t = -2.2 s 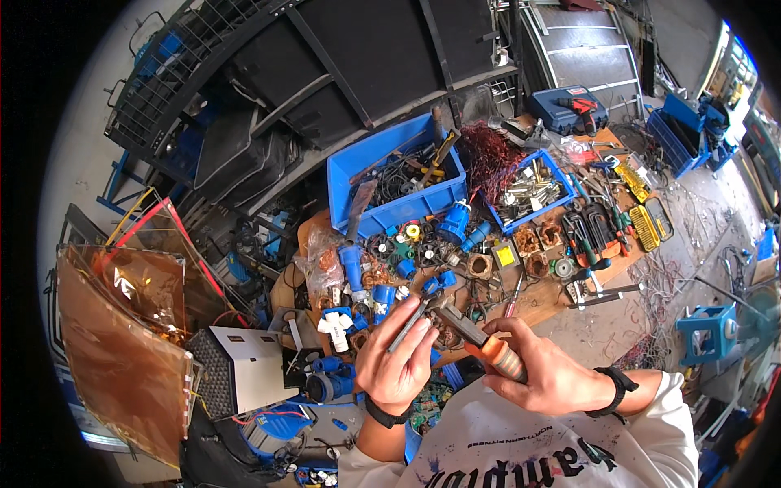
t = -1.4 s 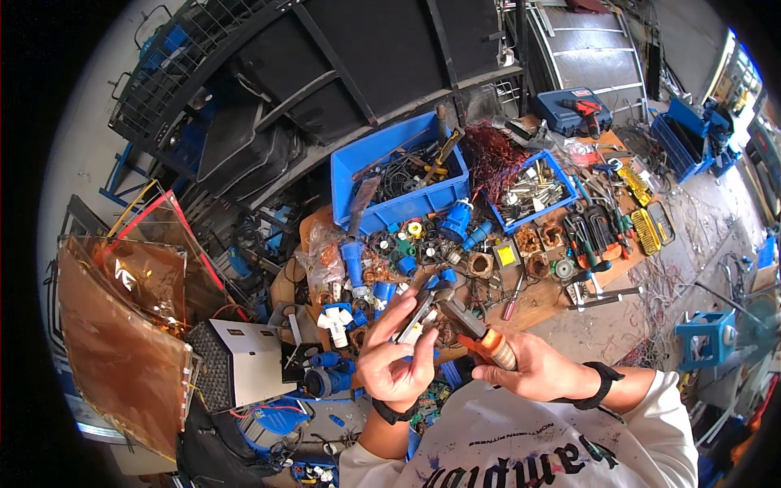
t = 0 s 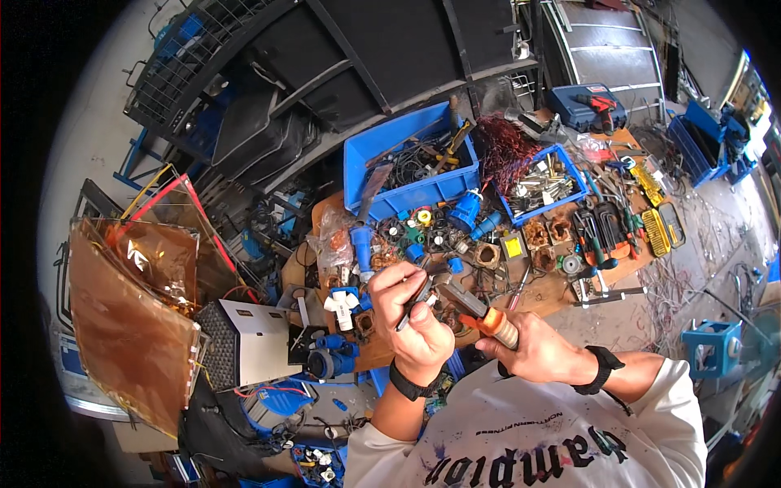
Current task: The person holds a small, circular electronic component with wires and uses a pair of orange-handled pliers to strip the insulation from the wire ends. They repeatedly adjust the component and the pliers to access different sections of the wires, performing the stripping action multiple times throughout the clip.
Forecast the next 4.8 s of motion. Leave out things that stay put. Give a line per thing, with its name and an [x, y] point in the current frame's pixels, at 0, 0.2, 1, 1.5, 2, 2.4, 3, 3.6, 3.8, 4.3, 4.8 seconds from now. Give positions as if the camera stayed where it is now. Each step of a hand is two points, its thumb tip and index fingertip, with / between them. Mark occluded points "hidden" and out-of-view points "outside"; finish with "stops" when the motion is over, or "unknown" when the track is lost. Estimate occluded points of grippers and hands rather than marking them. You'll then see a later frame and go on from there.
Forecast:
orange-handled pliers: [482, 317] [480, 313] [486, 321] [491, 330] [492, 324] [494, 319] [493, 318] [493, 306] stops
small circular electronic component: [419, 298] [419, 291] [428, 288] [430, 299] [433, 298] [432, 292] [431, 291] [436, 283] [433, 284] [452, 282] [454, 278]
left hand: [423, 304]/[417, 276] [426, 296]/[418, 271] [423, 297]/[428, 270] [418, 309]/[432, 284] [430, 312]/[426, 280] [430, 304]/[428, 275] [418, 310]/[428, 283] [430, 293]/[434, 271] [433, 294]/[428, 270] [457, 285]/[447, 270] [453, 282]/[446, 270]
right hand: [480, 348]/[481, 331] [477, 344]/[472, 321] [488, 364]/[499, 360] [496, 376]/[498, 365] [509, 365]/[494, 343] [510, 364]/[500, 337] [506, 356]/[500, 323] [517, 344]/[517, 307] [509, 355]/[511, 310] [503, 326]/[505, 309] [499, 342]/[498, 329]

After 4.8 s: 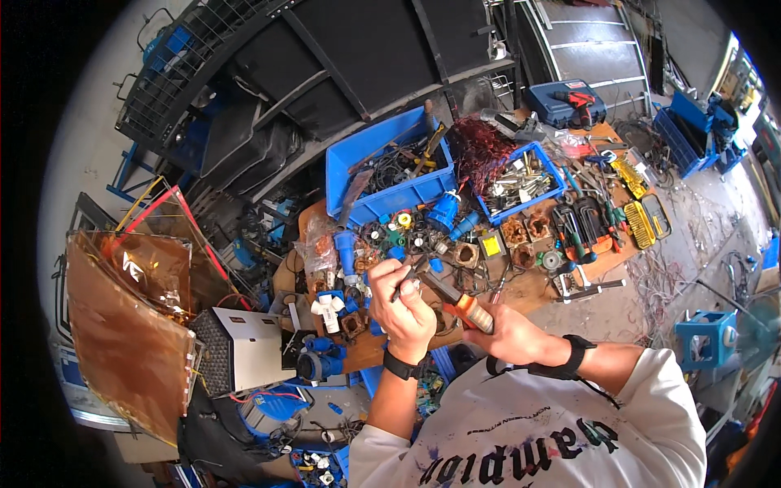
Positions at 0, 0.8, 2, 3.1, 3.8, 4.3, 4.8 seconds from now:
orange-handled pliers: [458, 301] [463, 314] [479, 301] [482, 325] [482, 327] [487, 325] [490, 329]
small circular electronic component: [411, 276] [403, 289] [432, 269] hidden hidden hidden [476, 303]
left hand: [408, 279]/[405, 269] [392, 292]/[395, 276] [441, 264]/[433, 257] [474, 339]/[481, 353] [469, 343]/[469, 353] [477, 338]/[472, 347] [475, 305]/[473, 300]
right hand: [465, 337]/[465, 325] [480, 349]/[479, 325] [488, 330]/[493, 330] [476, 327]/[478, 336] [483, 331]/[482, 337] [483, 332]/[481, 328] [488, 344]/[486, 333]

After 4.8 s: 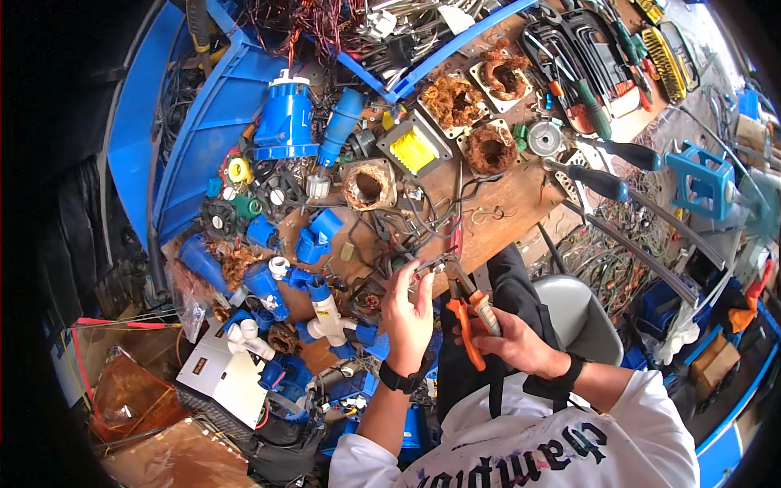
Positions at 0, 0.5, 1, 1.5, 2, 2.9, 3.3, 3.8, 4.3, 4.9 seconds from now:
orange-handled pliers: [467, 306] [492, 376] outside outside hidden hidden hidden hidden outside hidden
small circular electronic component: [427, 268] [426, 371] hidden hidden hidden hidden hidden hidden hidden hidden
left hand: [428, 276]/[419, 263] [446, 380]/[420, 352] unknown
right hand: [475, 343]/[463, 312] [513, 416]/[506, 390] outside unknown

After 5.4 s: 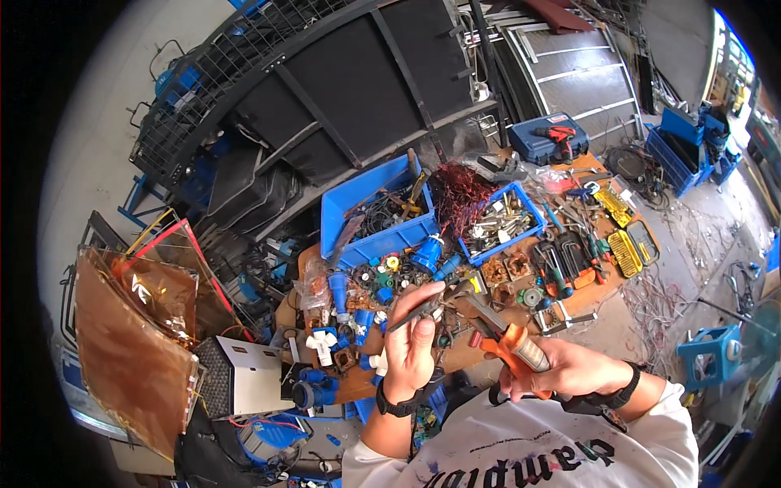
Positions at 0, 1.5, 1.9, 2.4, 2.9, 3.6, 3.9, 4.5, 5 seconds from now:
orange-handled pliers: [499, 339] [513, 350] [513, 346] [511, 337] [511, 333] [515, 331] [516, 342] [520, 344] [523, 344]
small circular electronic component: [426, 307] [443, 320] [450, 323] [449, 313] [450, 308] [452, 308] [444, 306] [450, 311] [447, 313]
left hand: [429, 321]/[436, 289] [444, 340]/[449, 296] [458, 328]/[459, 292] [455, 318]/[458, 289] [459, 310]/[460, 289] [457, 311]/[464, 292] [434, 309]/[455, 290] [429, 310]/[461, 294] [424, 310]/[461, 299]
right hand: [512, 389]/[507, 381] [533, 395]/[506, 372] [533, 384]/[520, 365] [532, 377]/[516, 330] [538, 374]/[529, 315] [545, 370]/[528, 317] [539, 384]/[520, 360] [538, 391]/[513, 365] [543, 391]/[517, 369]

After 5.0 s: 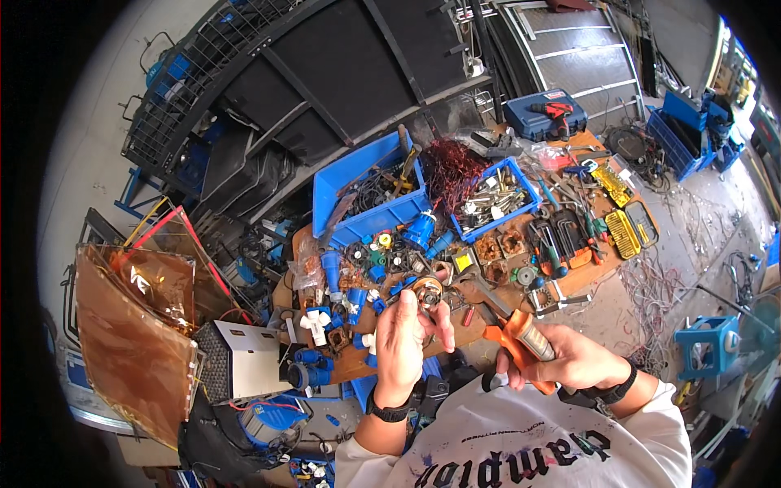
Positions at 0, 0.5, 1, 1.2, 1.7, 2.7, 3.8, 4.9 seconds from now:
orange-handled pliers: [506, 327] [502, 301] [403, 310] [358, 318] [315, 322] [323, 326] [332, 358] [372, 324]
small circular electronic component: [425, 293] [422, 317] [360, 350] [326, 362] [296, 366] [293, 357] [286, 364] [283, 343]
left hand: [399, 290]/[441, 278] [401, 316]/[435, 302] [351, 360]/[363, 334] [330, 363]/[328, 338] [302, 366]/[294, 343] [289, 360]/[295, 340] [283, 368]/[291, 345] [266, 347]/[291, 330]
right hand: [526, 377]/[499, 352] [495, 354]/[488, 329] [397, 363]/[395, 333] [354, 370]/[355, 338] [305, 369]/[314, 333] [309, 363]/[310, 341] [320, 384]/[304, 347] [354, 349]/[361, 324]

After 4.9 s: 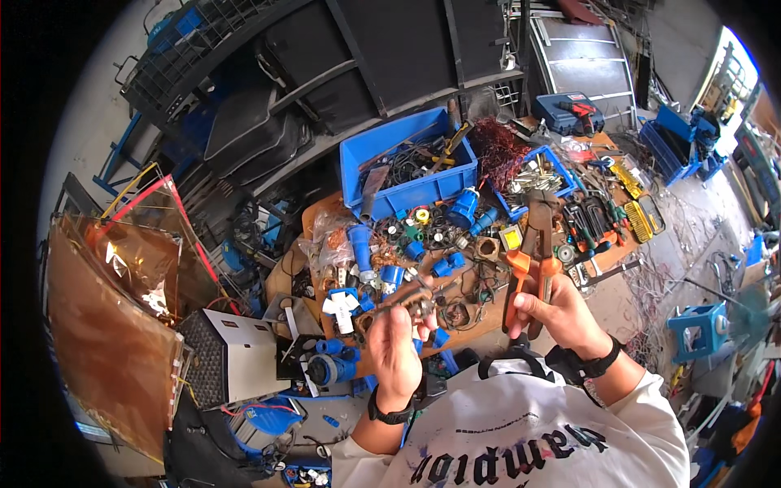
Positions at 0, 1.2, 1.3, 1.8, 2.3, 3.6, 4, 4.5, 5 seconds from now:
orange-handled pliers: [533, 266] [565, 284] [574, 292] [604, 309] [589, 289] [525, 265] [537, 251] [547, 243] [565, 253]
small circular electronic component: [416, 303] [414, 319] [422, 313] [453, 293] [453, 287] hidden hidden hidden hidden
left hand: [393, 310]/[422, 285] [426, 317]/[418, 322] [432, 314]/[421, 320] [462, 296]/[449, 303] [458, 289]/[452, 296] [534, 290]/[533, 290] [525, 288]/[527, 295] [543, 276]/[550, 282] [463, 297]/[455, 295]
right hand: [516, 298]/[504, 273] [556, 300]/[549, 298] [566, 306]/[558, 305] [598, 322]/[602, 333] [582, 305]/[585, 316] [535, 273]/[530, 281] [569, 262]/[541, 253] [564, 281]/[529, 262] [573, 283]/[554, 259]

